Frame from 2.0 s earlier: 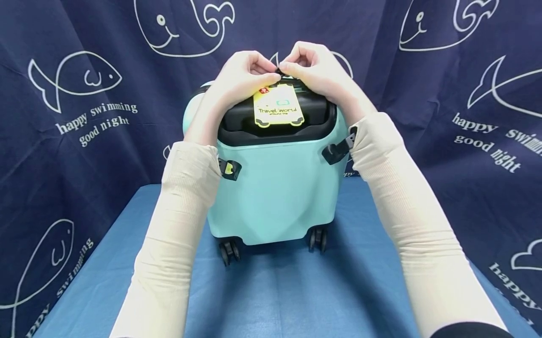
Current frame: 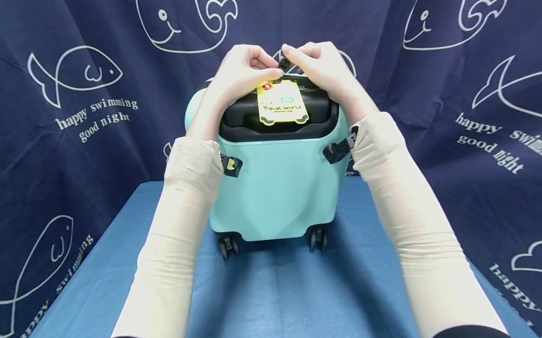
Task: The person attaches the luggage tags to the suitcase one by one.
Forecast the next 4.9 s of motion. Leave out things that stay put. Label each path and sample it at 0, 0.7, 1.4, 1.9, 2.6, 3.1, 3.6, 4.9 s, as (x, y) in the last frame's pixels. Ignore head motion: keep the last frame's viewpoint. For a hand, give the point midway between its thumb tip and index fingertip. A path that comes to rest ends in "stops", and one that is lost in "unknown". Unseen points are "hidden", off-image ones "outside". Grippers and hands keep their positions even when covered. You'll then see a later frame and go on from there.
left hand: (285, 69) (284, 70) (285, 70) (278, 68) (280, 117) (268, 109) (270, 107) (267, 115)
right hand: (291, 59) (290, 62) (291, 61) (291, 58) (290, 62) (290, 61) (281, 56) (280, 69)

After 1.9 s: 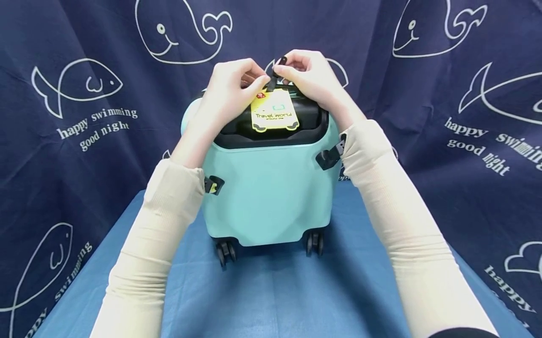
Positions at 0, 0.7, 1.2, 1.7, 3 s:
left hand: (270, 79) (272, 126) (260, 118) (262, 116) (260, 124)
right hand: (283, 70) (282, 73) (281, 72) (273, 67) (273, 79)

